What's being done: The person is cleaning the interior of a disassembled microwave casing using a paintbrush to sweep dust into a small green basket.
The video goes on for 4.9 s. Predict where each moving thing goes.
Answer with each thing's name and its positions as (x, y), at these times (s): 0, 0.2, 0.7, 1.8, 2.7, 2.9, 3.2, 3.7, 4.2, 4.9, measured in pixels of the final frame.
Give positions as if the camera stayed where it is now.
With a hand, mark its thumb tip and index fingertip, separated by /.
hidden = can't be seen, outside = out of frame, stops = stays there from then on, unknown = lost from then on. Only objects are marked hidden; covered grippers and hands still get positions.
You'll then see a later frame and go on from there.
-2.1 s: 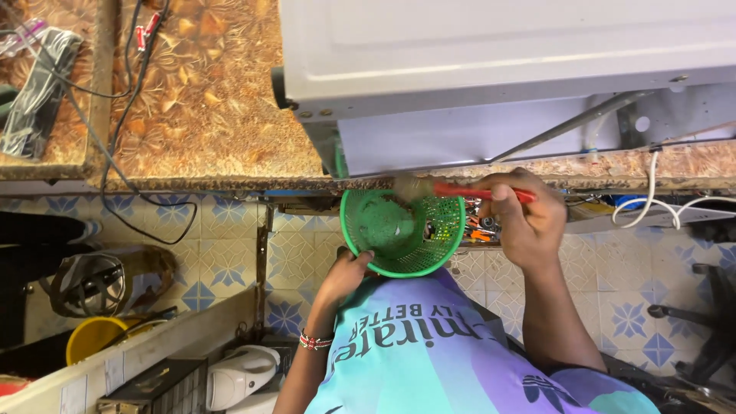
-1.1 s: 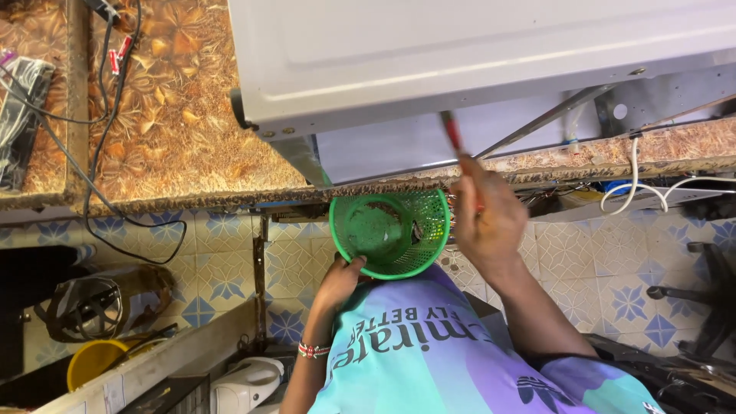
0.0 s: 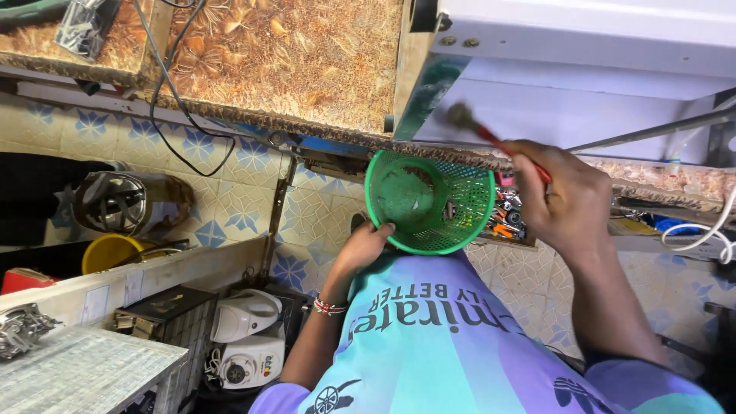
green plastic mesh basket: (428, 200) (425, 204) (448, 206) (442, 202) (444, 205) (446, 205) (439, 206) (444, 205) (449, 205) (466, 202)
red-handled paintbrush: (495, 140) (509, 157) (502, 140) (516, 158) (582, 128) (558, 127) (522, 161) (540, 147) (518, 144) outside
left hand: (390, 226)/(394, 231) (393, 232)/(394, 231) (414, 231)/(413, 232) (409, 225)/(402, 225) (407, 224)/(410, 233) (413, 227)/(414, 230) (416, 229)/(414, 234) (425, 227)/(416, 234) (422, 223)/(415, 229) (435, 219)/(438, 227)
right hand: (522, 158)/(508, 143) (538, 172)/(529, 165) (542, 131)/(523, 157) (566, 120)/(534, 140) (613, 133)/(603, 123) (545, 148)/(547, 129) (491, 185)/(489, 170) (518, 157)/(522, 144) (575, 133)/(538, 136) outside

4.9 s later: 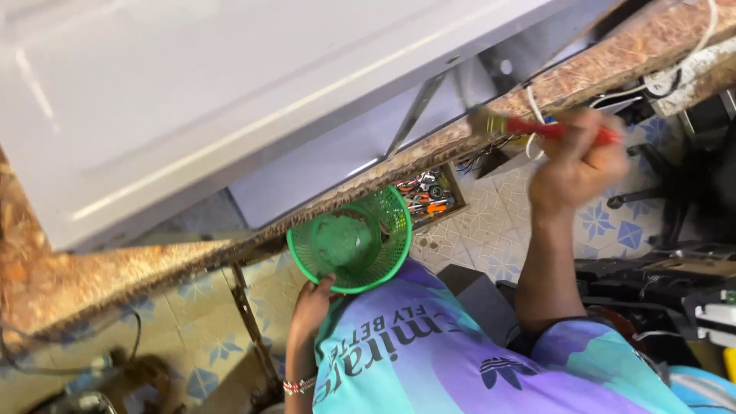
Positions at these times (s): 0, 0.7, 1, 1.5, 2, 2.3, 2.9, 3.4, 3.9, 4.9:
green plastic mesh basket: (350, 241) (343, 241) (344, 242) (347, 240) (335, 246) (338, 245) (320, 254) (303, 270) (297, 273) (267, 317)
red-handled paintbrush: (541, 129) (472, 99) (473, 88) (433, 131) (366, 166) (353, 179) (329, 239) (333, 223) (328, 214) (346, 236)
left hand: (331, 275)/(343, 276) (328, 279)/(331, 286) (328, 282)/(340, 286) (328, 278)/(335, 280) (328, 278)/(333, 280) (321, 282)/(323, 283) (295, 307)/(312, 308) (282, 328)/(293, 342) (284, 332)/(304, 334) (249, 384)/(274, 384)
right hand: (587, 116)/(555, 117) (465, 89)/(455, 97) (472, 86)/(471, 90) (459, 101)/(452, 142) (378, 193)/(371, 180) (365, 172)/(371, 178) (359, 204)/(350, 227) (358, 198)/(355, 208) (354, 190)/(351, 200) (362, 187)/(359, 201)

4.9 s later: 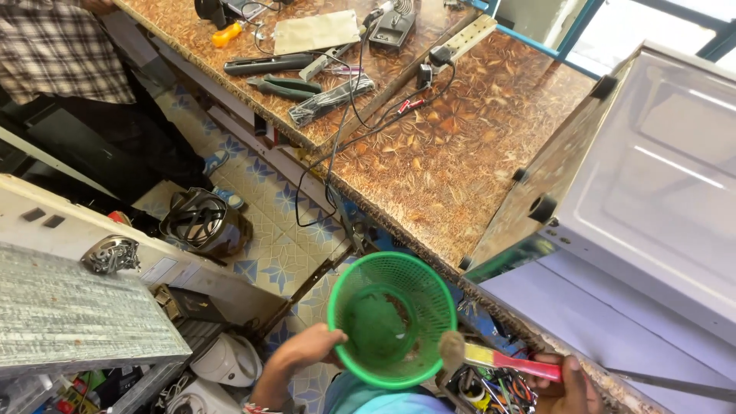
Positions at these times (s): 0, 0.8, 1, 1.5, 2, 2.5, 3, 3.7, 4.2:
green plastic mesh basket: (391, 320) (375, 214) (400, 156) (449, 127) stops
red-handled paintbrush: (506, 361) (499, 353) (500, 358) (499, 363) (463, 366) (440, 350) (445, 349) (479, 356) (494, 353)
left hand: (345, 334)/(350, 356) (293, 200)/(290, 232) (309, 164)/(302, 192) (374, 140)/(383, 156) (455, 335)/(458, 360) (408, 266)/(407, 294) (418, 275)/(420, 308) (429, 302)/(431, 311) (438, 315)/(441, 311)
right hand: (569, 358)/(547, 359) (549, 342)/(524, 348) (548, 350)/(523, 354) (549, 365)/(525, 361) (492, 359)/(478, 357) (461, 372)/(434, 378) (457, 356)/(444, 366) (503, 372)/(493, 354) (524, 371)/(516, 360)

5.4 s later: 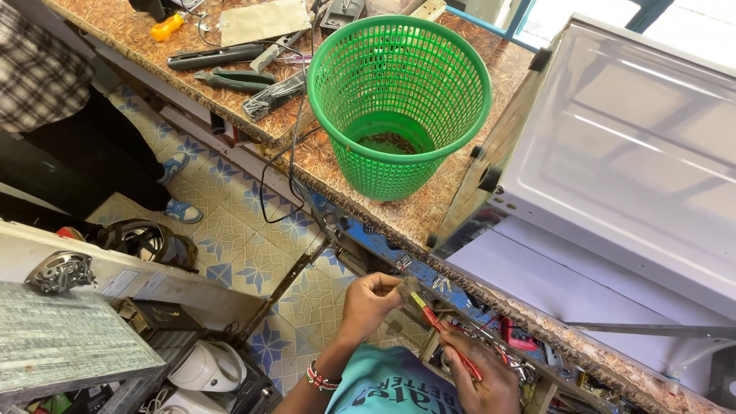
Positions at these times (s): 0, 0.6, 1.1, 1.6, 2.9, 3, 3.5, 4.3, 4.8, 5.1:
red-handled paintbrush: (437, 324) (481, 334) (470, 342) (451, 342) (418, 324) (418, 328) (419, 324) (385, 277) (425, 280) (429, 265)
white metal appliance casing: (615, 190) (615, 190) (615, 190) (615, 190) (615, 190) (615, 190) (615, 190) (615, 190) (615, 190) (547, 194)
left hand: (408, 291)/(405, 286) (342, 245)/(345, 243) (392, 81)/(397, 28) (434, 334)/(417, 349) (386, 282)/(400, 292) (387, 280)/(405, 294) (403, 285)/(408, 285) (409, 260)/(394, 226) (449, 264)/(442, 238) (447, 260)/(439, 223)
right hand: (448, 353)/(445, 334) (499, 355)/(496, 336) (490, 367)/(490, 348) (480, 336)/(458, 339) (438, 334)/(460, 359) (444, 340)/(441, 363) (453, 342)/(445, 367) (592, 370)/(573, 368) (592, 331)/(594, 316) (631, 326)/(582, 327)

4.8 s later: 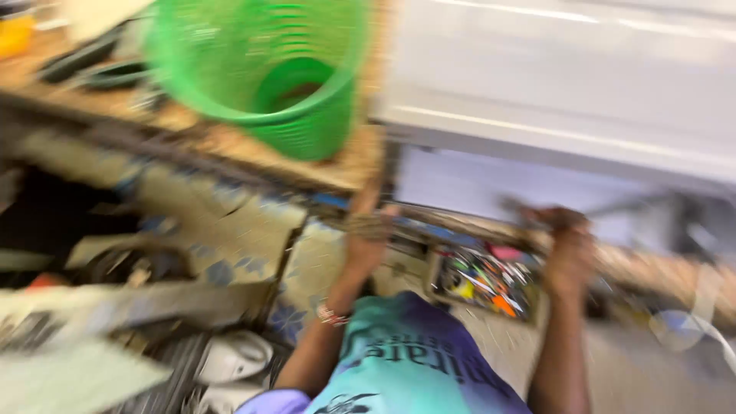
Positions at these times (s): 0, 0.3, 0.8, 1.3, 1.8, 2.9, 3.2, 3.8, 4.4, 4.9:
red-handled paintbrush: (375, 230) (374, 213) (370, 215) (379, 214) (378, 217) (385, 216) (378, 211) (398, 204) (400, 194) (408, 168)
white metal appliance casing: (563, 115) (493, 83) (551, 87) (615, 88) (603, 93) (628, 84) (629, 91) (546, 69) (556, 64) (684, 43)
left hand: (395, 207)/(383, 180) (389, 203)/(374, 166) (388, 197)/(378, 164) (391, 199)/(377, 172) (390, 201)/(380, 174) (408, 188)/(397, 163) (392, 189)/(381, 167) (416, 180)/(395, 140) (411, 166)/(400, 136) (410, 136)/(403, 117)
right hand: (558, 226)/(559, 211) (584, 216)/(542, 229) (594, 219)/(542, 220) (605, 225)/(541, 228) (602, 227)/(539, 233) (694, 170)/(600, 206) (712, 142)/(611, 180) (679, 149)/(620, 165) (643, 144)/(609, 171) (622, 191)/(644, 179)

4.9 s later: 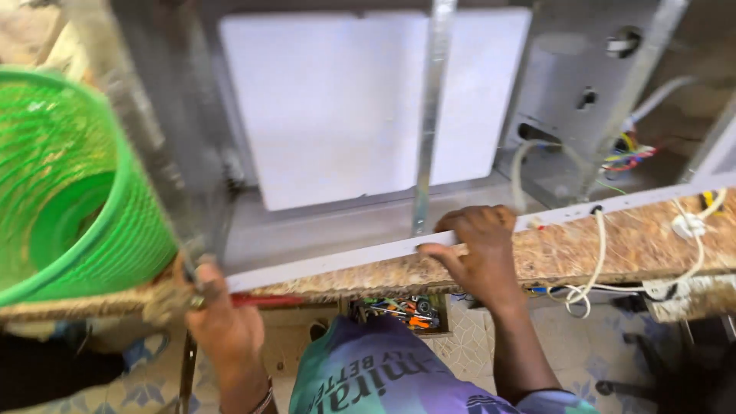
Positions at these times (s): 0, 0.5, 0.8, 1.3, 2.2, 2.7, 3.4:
red-handled paintbrush: (219, 301) (228, 301) (218, 294) (213, 286) (203, 295) (206, 293) (210, 291)
white metal appliance casing: (425, 115) (434, 117) (422, 114) (391, 121) (362, 138) (367, 147) (370, 145)
left hand: (205, 272)/(200, 247) (201, 274)/(187, 255) (196, 265)/(197, 259) (201, 243)/(177, 227) (195, 257)/(173, 239) stops
right hand: (420, 253)/(438, 232) (414, 253)/(442, 222) (418, 250)/(443, 222) (425, 239)/(450, 208) (417, 251)/(444, 215) stops

